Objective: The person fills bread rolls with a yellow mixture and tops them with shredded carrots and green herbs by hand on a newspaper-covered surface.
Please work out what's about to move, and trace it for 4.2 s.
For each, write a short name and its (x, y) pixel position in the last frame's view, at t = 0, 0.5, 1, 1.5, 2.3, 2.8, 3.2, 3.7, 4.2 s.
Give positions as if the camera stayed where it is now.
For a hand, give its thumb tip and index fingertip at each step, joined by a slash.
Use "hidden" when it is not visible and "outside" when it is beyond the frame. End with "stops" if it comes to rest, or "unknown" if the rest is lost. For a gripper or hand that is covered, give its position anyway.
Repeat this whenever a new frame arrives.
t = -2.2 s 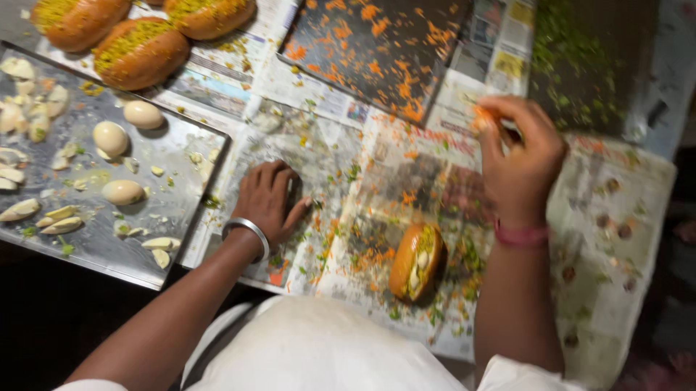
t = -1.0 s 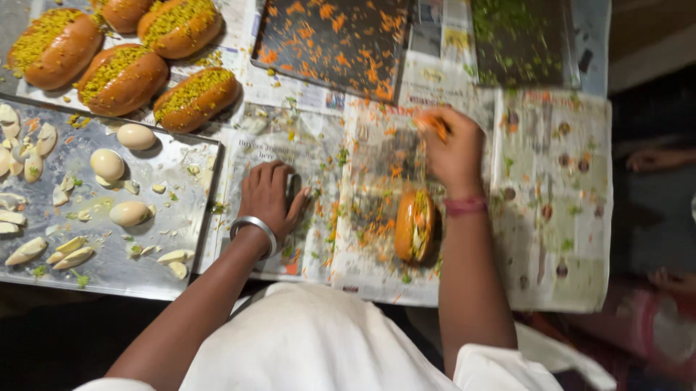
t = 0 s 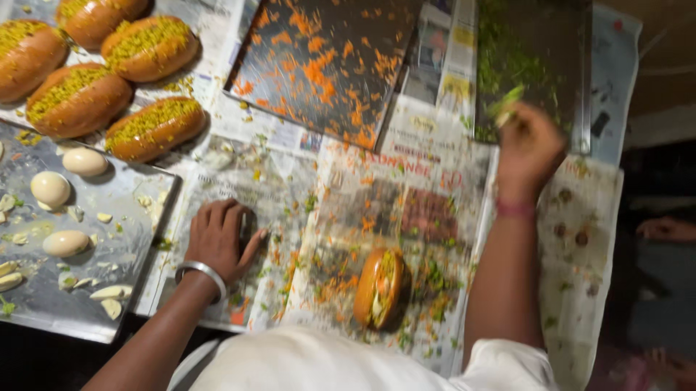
filled bread roll: (380, 288) (380, 288) (380, 288) (384, 289) (572, 254) (371, 374) (371, 374) (371, 374) hidden
filled bread roll: (155, 128) (155, 128) (155, 128) (155, 128) (155, 128) (130, 133) (143, 126) (158, 133) (377, 268)
pinch of green herbs: (507, 106) (423, 310) (368, 294) (389, 291) (576, 254) (504, 290) (504, 290) hidden hidden
left hand: (262, 233)/(245, 210) (258, 239)/(246, 216) (255, 243)/(245, 220) (259, 246)/(247, 225) (266, 236)/(251, 211) (250, 240)/(234, 208) (245, 248)/(240, 215) (250, 251)/(244, 218) (257, 247)/(250, 219)
right hand: (511, 117)/(514, 104) (430, 322)/(435, 312) (397, 310)/(403, 300) (369, 302)/(400, 261) (556, 255)/(577, 250) (153, 157)/(98, 111) (162, 130)/(110, 105) (171, 159)/(151, 109) (358, 274)/(398, 256)

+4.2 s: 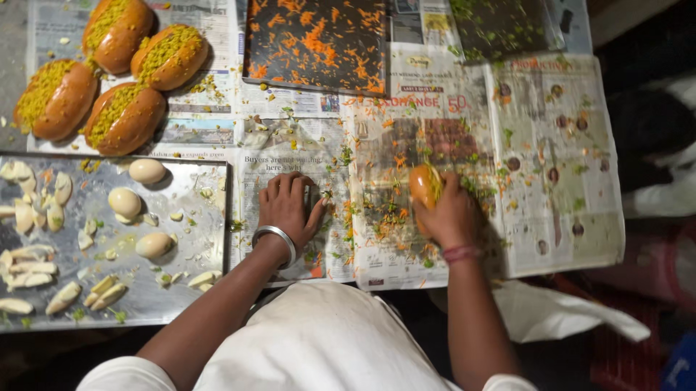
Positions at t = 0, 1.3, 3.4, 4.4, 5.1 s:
filled bread roll: (427, 191) (418, 202) stops
left hand: (322, 203)/(307, 181) (309, 206)/(290, 182) (298, 210)/(281, 187) (313, 208)/(301, 187) (314, 205)/(301, 185)
right hand: (413, 201)/(442, 174) (135, 204)/(109, 190) outside (431, 190)/(431, 176) (437, 180)/(432, 169)

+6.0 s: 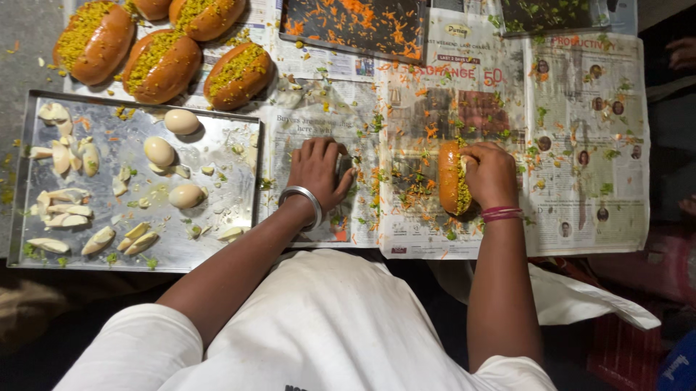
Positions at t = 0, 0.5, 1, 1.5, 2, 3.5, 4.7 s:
boiled egg slice: (465, 165) (464, 173) (467, 182) stops
left hand: (349, 173)/(341, 152) (349, 172)/(339, 150) (330, 188)/(322, 172) (341, 171)/(330, 146) (337, 176)/(329, 146) (349, 176)/(339, 149) (357, 180)/(346, 152)
right hand: (469, 157)/(464, 150) (466, 184)/(463, 172) (308, 153)/(304, 142) (176, 165)/(161, 161) (79, 189)/(61, 193) (370, 18)/outside (503, 165)/(501, 155)

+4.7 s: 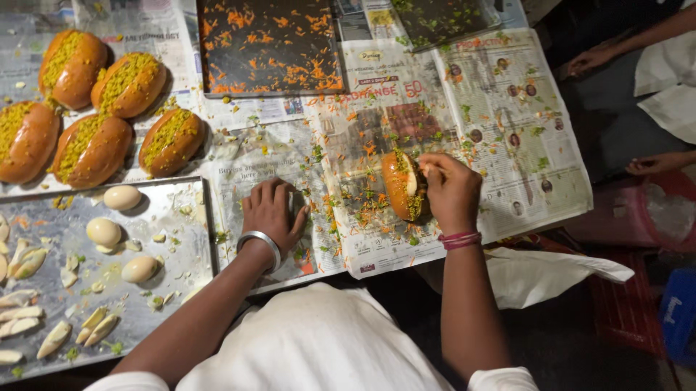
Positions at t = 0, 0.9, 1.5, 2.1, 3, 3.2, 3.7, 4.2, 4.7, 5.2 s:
left hand: (305, 211)/(288, 187) (306, 209)/(290, 186) (307, 207)/(291, 186) (308, 208)/(293, 186) (308, 196)/(284, 180) (307, 196)/(283, 180) (307, 197)/(283, 181) (305, 196)/(280, 179) (305, 202)/(280, 180) (296, 203)/(295, 188)
right hand: (428, 164)/(423, 155) (409, 177)/(406, 168) (439, 192)/(435, 185) (436, 188)/(436, 179) (375, 111)/(372, 101) (383, 114)/(408, 65) (394, 120)/(401, 80) (413, 106)/(476, 64) (334, 195)/(317, 183) (208, 236)/(201, 215)

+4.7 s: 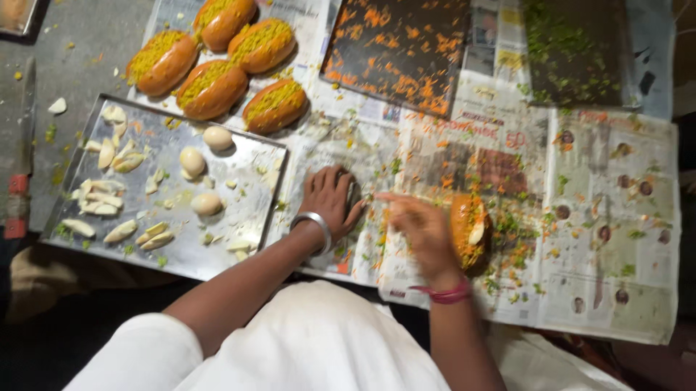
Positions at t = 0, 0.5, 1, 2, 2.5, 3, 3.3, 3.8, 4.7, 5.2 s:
filled bread roll: (469, 231) (469, 231) (469, 231) (469, 231) (469, 231) (463, 218) (496, 230) (654, 235) (638, 220) hidden
filled bread roll: (275, 105) (275, 105) (275, 105) (275, 105) (275, 105) (275, 105) (275, 105) (275, 105) (275, 105) (270, 92)
pinch of green herbs: hidden hidden (540, 102) (562, 257) hidden hidden hidden hidden hidden hidden
left hand: (362, 204)/(348, 175) (355, 202)/(359, 188) (361, 209)/(349, 177) (363, 206)/(349, 175) (362, 208)/(351, 178) (358, 206)/(348, 176) (362, 204)/(348, 174) (363, 206)/(344, 177) (346, 202)/(332, 173) (348, 201)/(340, 175)
right hand: (394, 211)/(383, 194) (273, 202)/(274, 182) (538, 103)/(536, 98) (567, 270)/(577, 257) (511, 250)/(514, 247) (440, 227)/(485, 189) (471, 235)/(502, 199) (622, 234)/(655, 203) (303, 145)/(296, 107) (281, 106)/(257, 68)

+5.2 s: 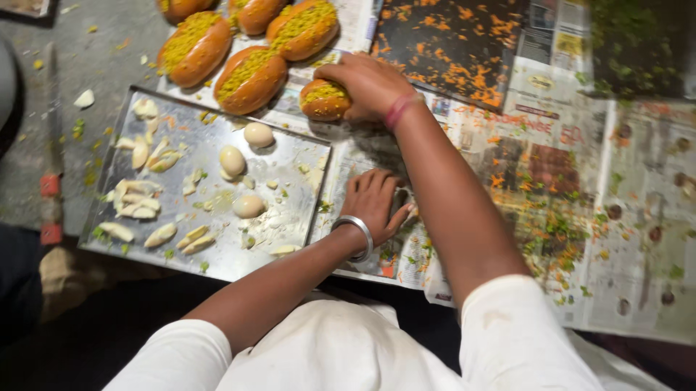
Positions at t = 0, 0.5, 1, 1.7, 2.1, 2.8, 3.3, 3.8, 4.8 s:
filled bread roll: (329, 99) (529, 229) (510, 249) stops
left hand: (408, 209)/(398, 183) (400, 211)/(391, 186) (402, 209)/(387, 184) (406, 201)/(381, 174) (409, 199)/(385, 174) (404, 202)/(388, 176) (399, 206)/(387, 179) (401, 204)/(385, 178) (388, 193)/(366, 166)
right hand: (341, 113)/(319, 75) (507, 242)/(548, 225) (517, 199)/(530, 176) (389, 27)/(380, 18) (486, 112)/(477, 103) (557, 241)/(556, 228) (598, 274)/(606, 269) (534, 93)/(538, 84) (280, 198)/(268, 191)

